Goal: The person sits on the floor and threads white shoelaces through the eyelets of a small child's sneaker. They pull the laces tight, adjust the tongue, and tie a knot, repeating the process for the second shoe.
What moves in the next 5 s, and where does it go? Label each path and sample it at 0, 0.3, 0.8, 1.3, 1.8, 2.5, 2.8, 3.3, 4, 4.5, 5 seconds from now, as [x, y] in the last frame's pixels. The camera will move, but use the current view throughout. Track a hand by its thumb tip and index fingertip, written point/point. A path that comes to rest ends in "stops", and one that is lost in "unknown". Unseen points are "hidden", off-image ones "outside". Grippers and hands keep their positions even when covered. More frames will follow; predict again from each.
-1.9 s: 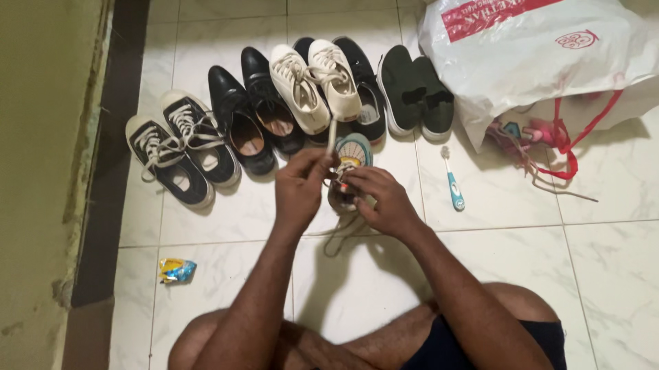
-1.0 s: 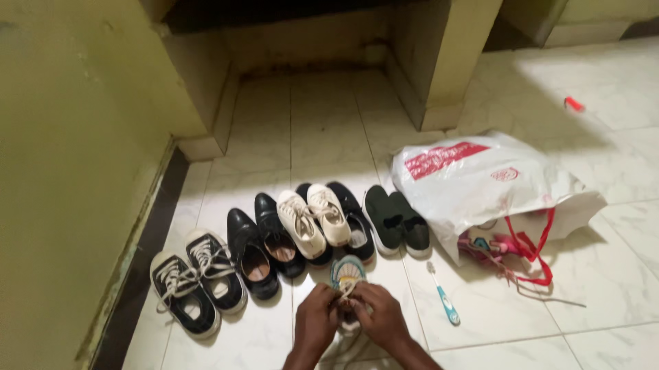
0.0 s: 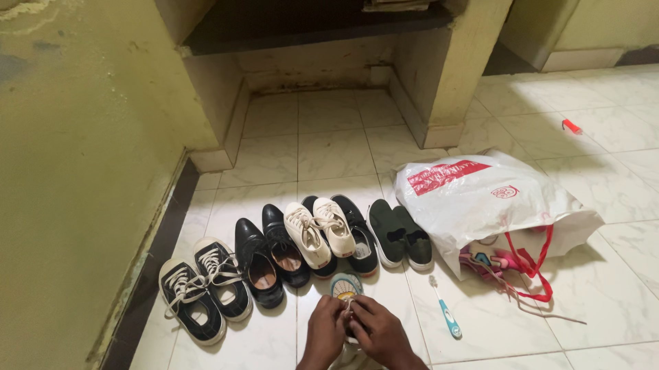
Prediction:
small teal and yellow child's sneaker: [346, 300] [348, 303] [354, 316] [351, 312] [353, 313] [349, 316] [346, 315] [346, 319] [339, 316] [338, 321] [335, 324]
left hand: [346, 312]/[344, 310] [346, 311]/[345, 315] [341, 315]/[349, 322] [346, 313]/[347, 320] [347, 320]/[344, 317] [331, 303]/[327, 299] [333, 309]/[317, 286] [334, 323]/[331, 322] [335, 331]/[329, 330] [336, 336]/[329, 336] [327, 341]/[321, 337]
right hand: [354, 324]/[351, 304] [359, 320]/[362, 322] [378, 301]/[376, 283] [358, 311]/[356, 314] [370, 295]/[365, 301] [370, 302]/[363, 308] [368, 305]/[365, 310] [366, 302]/[359, 306] [350, 332]/[349, 323] [350, 332]/[354, 326] [345, 336]/[350, 332]

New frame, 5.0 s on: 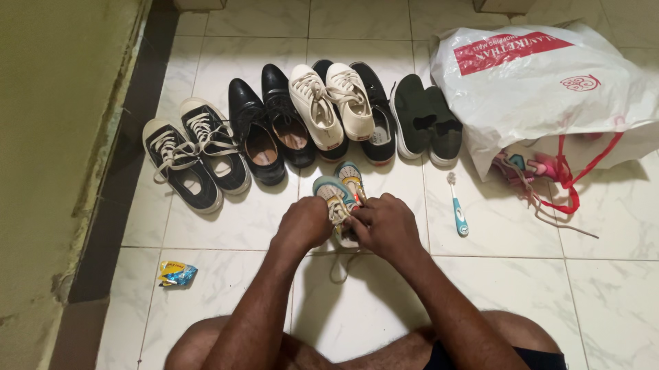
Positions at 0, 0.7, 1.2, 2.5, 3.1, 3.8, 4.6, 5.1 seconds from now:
small teal and yellow child's sneaker: [338, 209] [341, 200] [346, 187] [366, 192] [365, 199] [371, 190] [369, 191] [364, 206]
left hand: [327, 223]/[321, 218] [347, 195]/[346, 203] [343, 198]/[349, 196] [351, 201]/[361, 196] [355, 200]/[359, 193] [366, 202]/[368, 191] [362, 201]/[357, 199] [351, 201]/[357, 201]
right hand: [349, 222]/[354, 219] [354, 211]/[361, 212] [356, 203]/[359, 209] [377, 205]/[377, 171] [370, 201]/[370, 196] [371, 200]/[369, 194] [367, 201]/[369, 194] [368, 200]/[378, 193]

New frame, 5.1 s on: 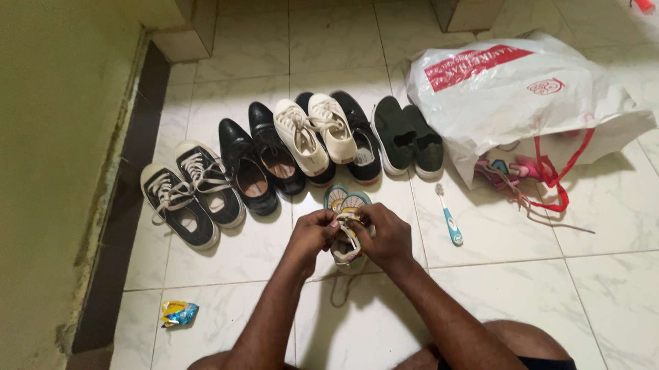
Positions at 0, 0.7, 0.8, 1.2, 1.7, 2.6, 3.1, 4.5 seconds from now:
small teal and yellow child's sneaker: [349, 227] [343, 213] [344, 212] [349, 206] [347, 206] [348, 209] [349, 209] [367, 220]
left hand: [337, 223]/[343, 223] [339, 213]/[343, 216] [341, 214]/[346, 215] [341, 213]/[344, 213] [340, 209]/[344, 210] [341, 210]/[344, 210] [343, 210]/[347, 209] [340, 216]/[343, 206]
right hand: [350, 221]/[359, 213] [348, 220]/[347, 212] [349, 219]/[349, 211] [348, 219]/[353, 210] [347, 218]/[347, 204] [353, 210]/[352, 214] [358, 205]/[353, 207] [356, 241]/[372, 212]

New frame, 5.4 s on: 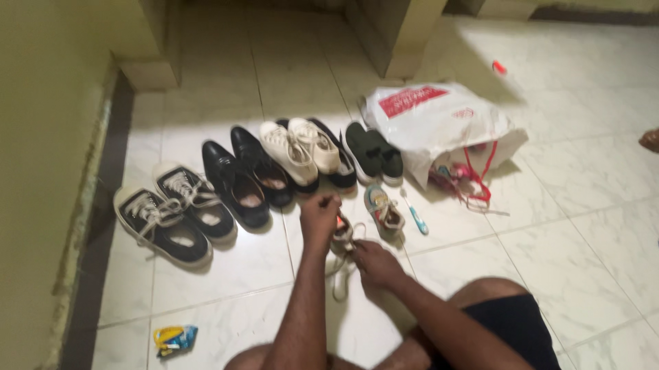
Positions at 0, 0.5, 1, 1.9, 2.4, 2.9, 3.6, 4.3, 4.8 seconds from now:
small teal and yellow child's sneaker: [339, 228] [339, 228] [339, 228] [339, 228] [339, 228] [337, 200] [350, 228] [354, 223] [356, 223]
white shoelace: [340, 269] [367, 226] [398, 246] [378, 172] [379, 157] [358, 216] [441, 181] [369, 248] [343, 231]
left hand: [337, 198]/[337, 197] [369, 213]/[366, 208] [377, 225]/[383, 234] [227, 180]/[238, 188] [271, 141]/[267, 136] [357, 204]/[350, 196] [338, 226]/[339, 217] [339, 220]/[336, 217] [340, 228]/[340, 227]
right hand: [360, 264]/[355, 256] [377, 207]/[375, 203] [383, 213]/[375, 206] [506, 138]/[496, 145] [500, 129]/[487, 130] [364, 220]/[346, 186] [526, 130]/[522, 132] [357, 219]/[354, 217] [350, 225]/[347, 222]

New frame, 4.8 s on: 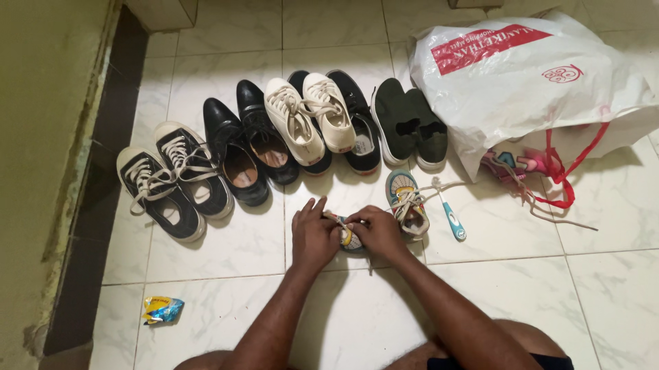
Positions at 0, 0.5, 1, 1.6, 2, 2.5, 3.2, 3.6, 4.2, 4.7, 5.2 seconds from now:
small teal and yellow child's sneaker: [347, 234] [345, 231] [341, 237] [314, 247] [314, 247] [314, 247] [337, 217] [342, 217] [347, 223] [342, 223] [338, 232]
white shoelace: [345, 227] [338, 219] [338, 223] [295, 226] [322, 212] [359, 218] [336, 214] [337, 221] [339, 221] [336, 220] [339, 233]
left hand: [336, 229]/[337, 226] [336, 225]/[334, 215] [323, 231]/[325, 221] [190, 187]/[197, 186] [197, 174]/[204, 175] [302, 203]/[294, 179] [330, 227]/[330, 223] [335, 229]/[337, 223] [339, 227]/[337, 225] [339, 226]/[335, 226] [326, 233]/[322, 229]
right hand: [350, 226]/[347, 221] [344, 230]/[340, 215] [344, 249]/[344, 218] [366, 253]/[364, 231] [492, 203]/[489, 203] [413, 208]/[411, 204] [348, 230]/[350, 228] [346, 231]/[347, 225] [347, 229]/[347, 222] [346, 234]/[343, 216] [340, 248]/[341, 190]

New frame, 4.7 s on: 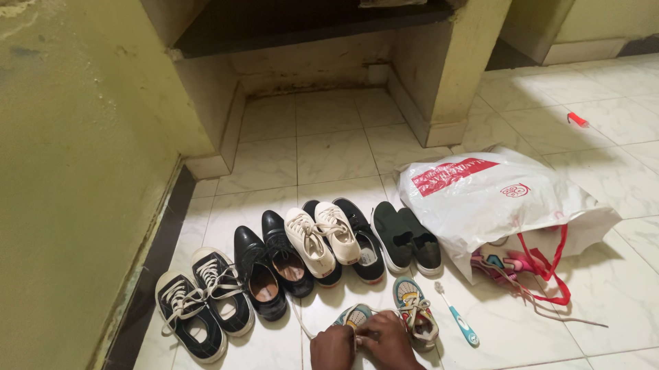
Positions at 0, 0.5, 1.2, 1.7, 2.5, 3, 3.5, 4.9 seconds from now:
small teal and yellow child's sneaker: [352, 324] [349, 332] [351, 327] [413, 285] [422, 282] [410, 309] [383, 354] [387, 351]
white shoelace: [350, 331] [353, 344] [353, 320] [381, 305] [395, 290] [405, 337] [396, 342] hidden
left hand: [353, 337]/[349, 338] [341, 347]/[337, 343] [345, 327]/[344, 329] [355, 328]/[352, 330] [348, 299]/[356, 300] [350, 296]/[363, 300] [371, 330]/[369, 336] [364, 306]/[349, 323]
right hand: [360, 345]/[356, 326] [356, 359]/[352, 299] [372, 322]/[363, 316] [432, 275]/[400, 283] [452, 264]/[409, 280] [432, 279]/[406, 284] [390, 315]/[386, 334] [392, 305]/[385, 328]

